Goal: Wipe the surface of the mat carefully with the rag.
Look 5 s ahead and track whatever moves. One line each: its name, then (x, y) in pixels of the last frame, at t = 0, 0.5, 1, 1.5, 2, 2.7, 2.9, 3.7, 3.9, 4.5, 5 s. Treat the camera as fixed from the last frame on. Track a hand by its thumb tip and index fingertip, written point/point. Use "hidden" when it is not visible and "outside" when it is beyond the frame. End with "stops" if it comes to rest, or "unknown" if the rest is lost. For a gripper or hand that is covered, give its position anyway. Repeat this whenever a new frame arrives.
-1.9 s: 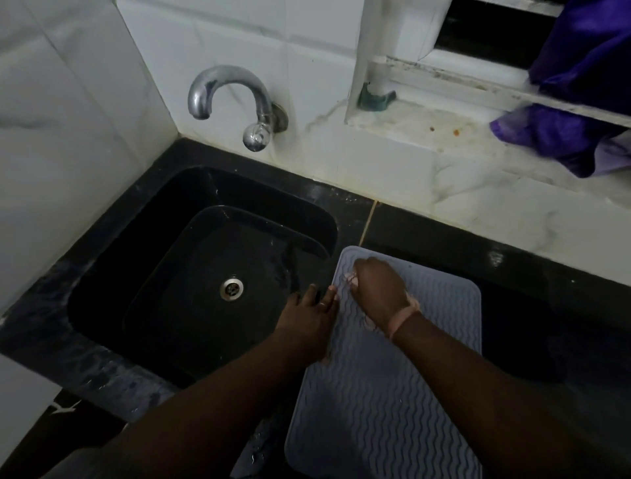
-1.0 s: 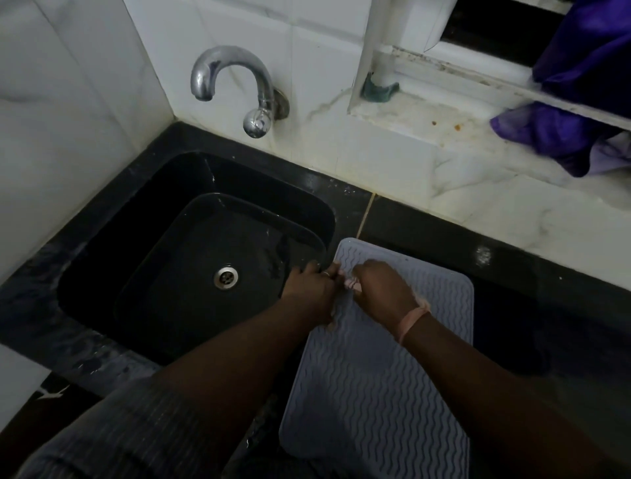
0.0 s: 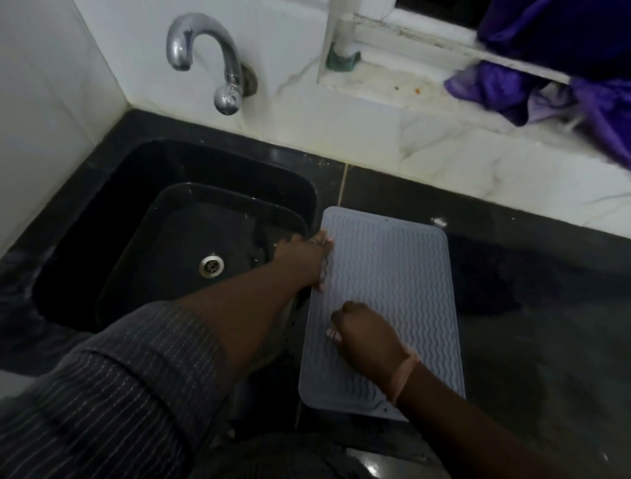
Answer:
checkered rag: (335, 336) (334, 285) (370, 380) (336, 387) (343, 397) (342, 398) (346, 371) (365, 346) (342, 324) (349, 293) (345, 318)
left hand: (323, 288)/(330, 238) (318, 289)/(323, 267) (321, 297)/(322, 268) (320, 313)/(329, 286) (316, 386)/(324, 312) (314, 391)/(325, 310) (315, 392)/(324, 310) (312, 393)/(326, 310) (314, 384)/(326, 309) (323, 372)/(324, 312) (314, 340)/(321, 262)
right hand: (338, 338)/(346, 339) (332, 284)/(335, 282) (339, 354)/(342, 353) (332, 384)/(335, 385) (339, 404)/(331, 389) (333, 396)/(338, 391) (341, 373)/(342, 364) (341, 319)/(342, 308) (338, 326)/(342, 320) (343, 294)/(349, 285) (340, 316)/(347, 315)

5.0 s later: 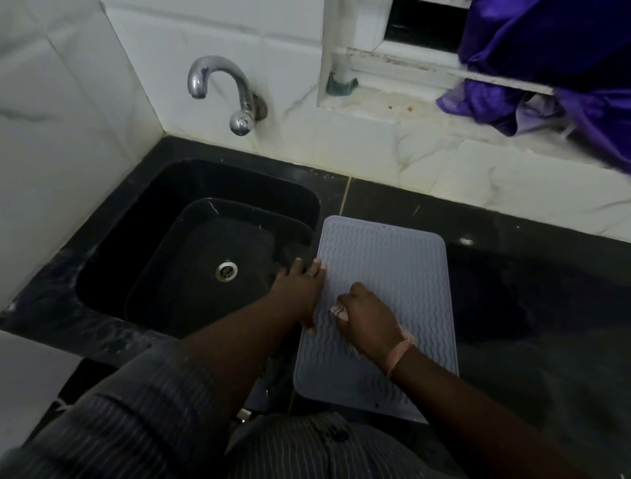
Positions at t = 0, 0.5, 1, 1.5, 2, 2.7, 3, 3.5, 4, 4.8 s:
checkered rag: (340, 314) (341, 284) (355, 266) (359, 241) (347, 252) (349, 250) (356, 247) (363, 240) (344, 285) (346, 297)
left hand: (311, 333)/(320, 262) (330, 290)/(326, 259) (322, 299)/(331, 242) (322, 284)/(334, 232) (323, 285)/(332, 231) (321, 284)/(332, 230) (322, 283)/(332, 231) (325, 273)/(334, 230) (324, 284)/(332, 230) (323, 286)/(331, 230)
right hand: (335, 311)/(342, 311) (337, 278)/(341, 281) (347, 239)/(350, 236) (352, 216)/(356, 211) (342, 246)/(347, 250) (345, 242)/(350, 245) (351, 245)/(354, 247) (355, 215)/(359, 212) (344, 278)/(350, 283) (343, 292)/(354, 296)

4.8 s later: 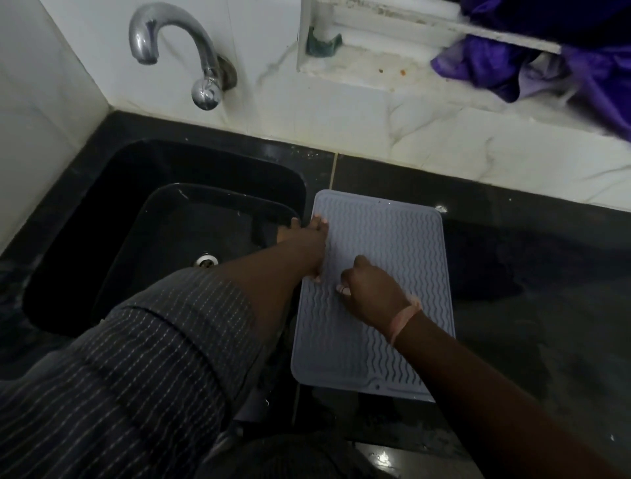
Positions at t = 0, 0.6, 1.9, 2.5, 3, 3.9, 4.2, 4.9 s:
checkered rag: (344, 290) (369, 275) (343, 330) (338, 355) (363, 325) (377, 314) (362, 289) (353, 352)
left hand: (318, 280)/(322, 217) (324, 277)/(328, 263) (329, 304)/(327, 259) (326, 306)/(328, 261) (341, 281)/(343, 281) (367, 292)/(377, 297) (329, 285)/(336, 271) (327, 321)/(336, 278)
right hand: (340, 286)/(352, 288) (364, 284)/(370, 266) (351, 335)/(329, 319) (343, 355)/(333, 346) (375, 311)/(375, 291) (356, 327)/(362, 284) (369, 298)/(361, 276) (359, 361)/(358, 359)

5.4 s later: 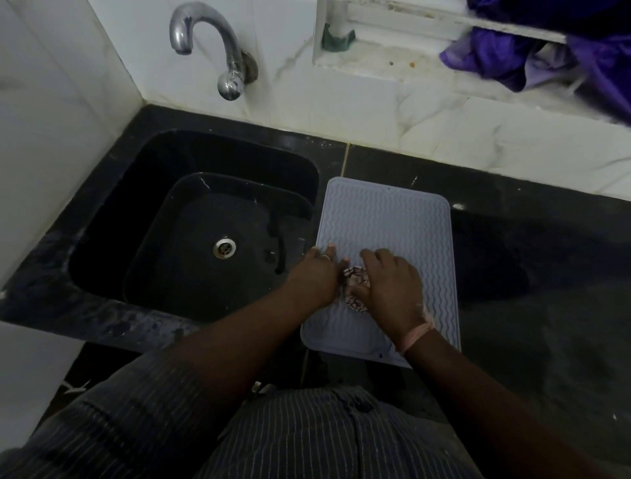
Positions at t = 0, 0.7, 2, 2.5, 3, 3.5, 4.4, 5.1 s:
checkered rag: (356, 286) (355, 326) (360, 290) (357, 338) (372, 305) (356, 344) (378, 351) (360, 278)
right hand: (352, 290)/(365, 260) (353, 337)/(347, 312) (353, 305)/(360, 290) (354, 344)/(369, 351) (363, 293)/(371, 313) (349, 352)/(367, 368) (354, 329)/(364, 351) (354, 278)/(361, 290)

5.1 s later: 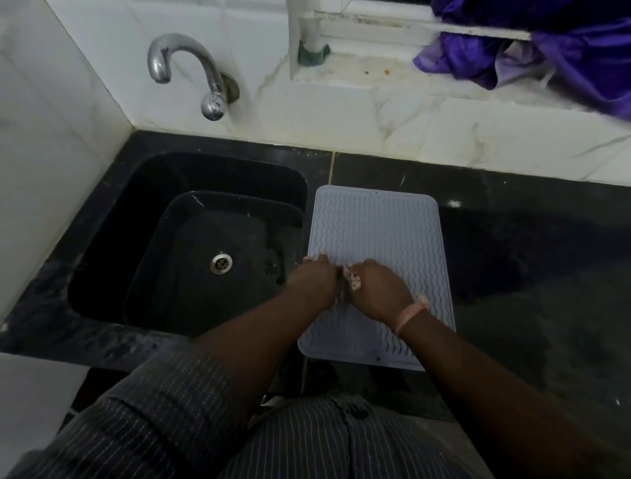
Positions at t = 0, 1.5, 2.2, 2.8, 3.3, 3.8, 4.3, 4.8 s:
checkered rag: (352, 282) (358, 261) (343, 232) (363, 200) (347, 233) (377, 226) (357, 209) (355, 253)
left hand: (336, 292)/(339, 264) (335, 249)/(331, 211) (332, 252)/(326, 196) (340, 225)/(344, 189) (337, 233)/(341, 192) (335, 239)/(345, 192) (340, 240)/(352, 197) (340, 241)/(350, 191)
right hand: (346, 283)/(354, 294) (347, 259)/(357, 262) (338, 231)/(342, 226) (357, 200)/(360, 201) (339, 235)/(342, 236) (360, 206)/(365, 216) (353, 214)/(356, 199) (356, 260)/(357, 249)

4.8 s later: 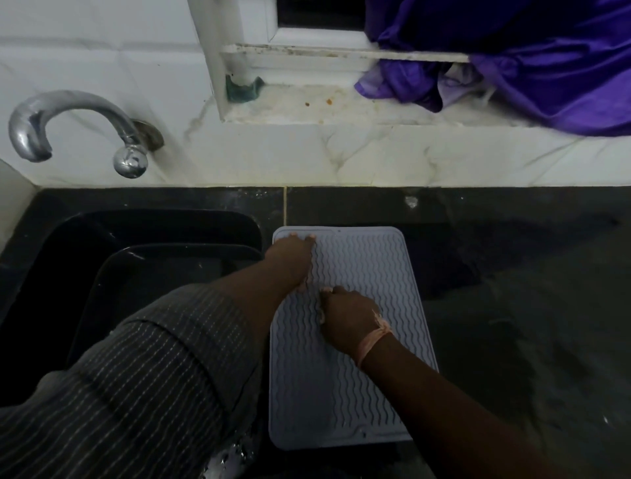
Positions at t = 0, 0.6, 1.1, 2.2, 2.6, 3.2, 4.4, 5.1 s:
checkered rag: (324, 306) (326, 342) (331, 371) (333, 418) (336, 436) (334, 370) (338, 427) (343, 366)
left hand: (305, 290)/(309, 230) (314, 281)/(322, 262) (310, 317)/(321, 292) (328, 344)/(323, 309) (334, 356)/(323, 310) (326, 350)/(323, 311) (325, 351)/(322, 311) (331, 346)/(312, 292)
right hand: (326, 315)/(326, 300) (327, 346)/(330, 341) (331, 375)/(338, 380) (334, 413)/(343, 416) (330, 453)/(337, 428) (333, 374)/(333, 366) (337, 432)/(350, 447) (330, 362)/(340, 361)

